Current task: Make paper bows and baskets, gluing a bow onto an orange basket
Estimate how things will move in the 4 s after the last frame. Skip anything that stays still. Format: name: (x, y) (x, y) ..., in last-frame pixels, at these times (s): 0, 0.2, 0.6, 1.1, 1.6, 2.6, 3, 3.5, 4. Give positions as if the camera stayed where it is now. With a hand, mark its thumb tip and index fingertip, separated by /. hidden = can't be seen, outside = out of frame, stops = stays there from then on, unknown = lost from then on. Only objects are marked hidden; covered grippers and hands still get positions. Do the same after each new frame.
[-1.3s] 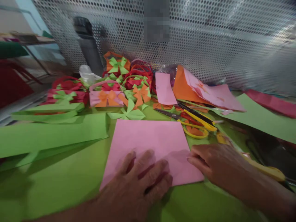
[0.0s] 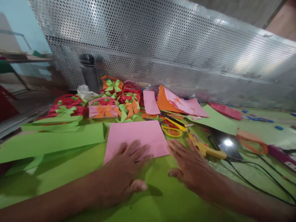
pink paper sheet with creases: (136, 141) (138, 140) (140, 139) (140, 139) (136, 139) (136, 138) (137, 138) (147, 138) (149, 138)
left hand: (146, 193)/(154, 155) (151, 190)/(157, 152) (127, 198)/(137, 157) (123, 187)/(128, 148) (139, 196)/(141, 154) (136, 200)/(138, 153) (134, 192)/(138, 153) (136, 146)/(137, 146) (161, 146)/(153, 145)
right hand: (165, 176)/(166, 149) (155, 183)/(154, 154) (158, 185)/(153, 155) (153, 187)/(152, 154) (150, 151)/(152, 157) (166, 153)/(174, 155) (175, 152)/(182, 156) (162, 159)/(156, 159) unknown

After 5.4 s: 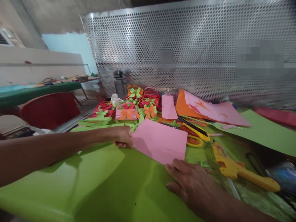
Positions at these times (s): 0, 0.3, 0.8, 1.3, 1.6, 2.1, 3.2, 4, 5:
pink paper sheet with creases: (160, 142) (160, 141) (159, 141) (157, 140) (156, 139) (164, 140) (148, 172) (161, 156) (159, 159)
left hand: (133, 146)/(130, 147) (128, 143)/(123, 145) (125, 142)/(123, 143) unknown
right hand: (169, 184)/(166, 173) (169, 184)/(165, 171) (169, 184)/(165, 173) (174, 176)/(170, 172) (197, 176)/(185, 172) (197, 150)/(190, 139) (174, 145)/(173, 140) (171, 158)/(171, 145) (181, 178)/(185, 187)

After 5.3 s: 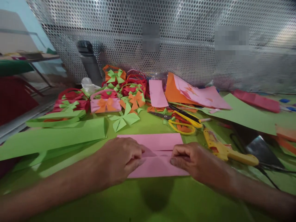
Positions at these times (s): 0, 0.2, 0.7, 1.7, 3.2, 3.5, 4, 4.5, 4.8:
pink paper sheet with creases: (153, 155) (152, 155) (152, 155) (150, 153) (153, 156) (153, 156) (153, 156) (151, 155) (147, 155)
right hand: (170, 159)/(179, 167) (169, 153)/(176, 161) (170, 152)/(182, 162) (168, 148)/(173, 157) (168, 151)/(174, 158) (168, 151)/(174, 158) (168, 151)/(175, 157) (168, 149)/(175, 157) (169, 149)/(175, 156)

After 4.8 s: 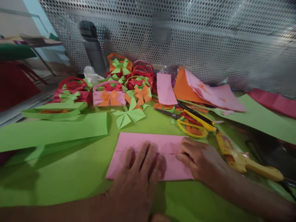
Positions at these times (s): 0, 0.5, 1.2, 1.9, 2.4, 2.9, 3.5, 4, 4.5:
pink paper sheet with creases: (152, 156) (150, 156) (154, 158) (153, 157) (152, 155) (138, 149) stops
left hand: (167, 204)/(162, 161) (165, 199)/(162, 159) (159, 183)/(163, 159) (160, 184)/(163, 159) (163, 213)/(161, 159) (158, 200)/(150, 150) (154, 200)/(153, 152) (158, 208)/(156, 154) (163, 211)/(149, 149)
right hand: (177, 153)/(184, 161) (177, 153)/(182, 160) (177, 153)/(183, 162) (177, 152)/(183, 162) (185, 149)/(188, 156) (167, 175)/(164, 148) (153, 206)/(153, 157) (181, 183)/(180, 151) (158, 170)/(163, 178)

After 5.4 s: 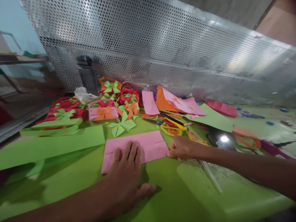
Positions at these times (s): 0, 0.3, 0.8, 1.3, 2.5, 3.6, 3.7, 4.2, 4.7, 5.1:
pink paper sheet with creases: (135, 150) (136, 149) (135, 151) (134, 151) (148, 151) (152, 149) (152, 149) (149, 149) stops
left hand: (156, 186)/(142, 150) (155, 185)/(142, 148) (157, 187)/(142, 150) (156, 186)/(142, 148) (148, 153)/(151, 145) (142, 160)/(133, 163) (140, 159)/(130, 162) (124, 153)/(113, 156) (117, 149)/(102, 153) (125, 143)/(119, 147)
right hand: (170, 156)/(180, 159) (177, 154)/(185, 158) (148, 162)/(154, 167) (159, 160)/(166, 162) (157, 158)/(151, 154) (159, 163)/(144, 161) (159, 163)/(144, 160) (162, 162)/(143, 161) (158, 162)/(142, 161) (158, 163)/(142, 162)

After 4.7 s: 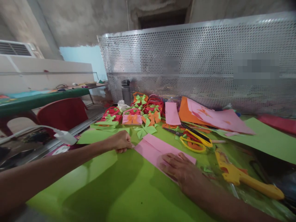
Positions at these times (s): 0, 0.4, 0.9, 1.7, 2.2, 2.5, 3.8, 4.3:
pink paper sheet with creases: (163, 157) (163, 156) (160, 157) (160, 157) (162, 156) (165, 154) (159, 143) (159, 157)
left hand: (137, 148)/(126, 148) (143, 144)/(138, 146) (160, 181)/(159, 153) (155, 179)/(159, 166) (155, 158)/(163, 150) (157, 169)/(170, 156) (138, 138)/(140, 144) (137, 152)/(140, 156)
right hand: (172, 172)/(156, 166) (171, 173)/(155, 166) (181, 170)/(170, 160) (189, 168)/(178, 156) (192, 164)/(179, 151) (192, 145)/(182, 135) (190, 152)/(180, 140) (184, 168)/(174, 159)

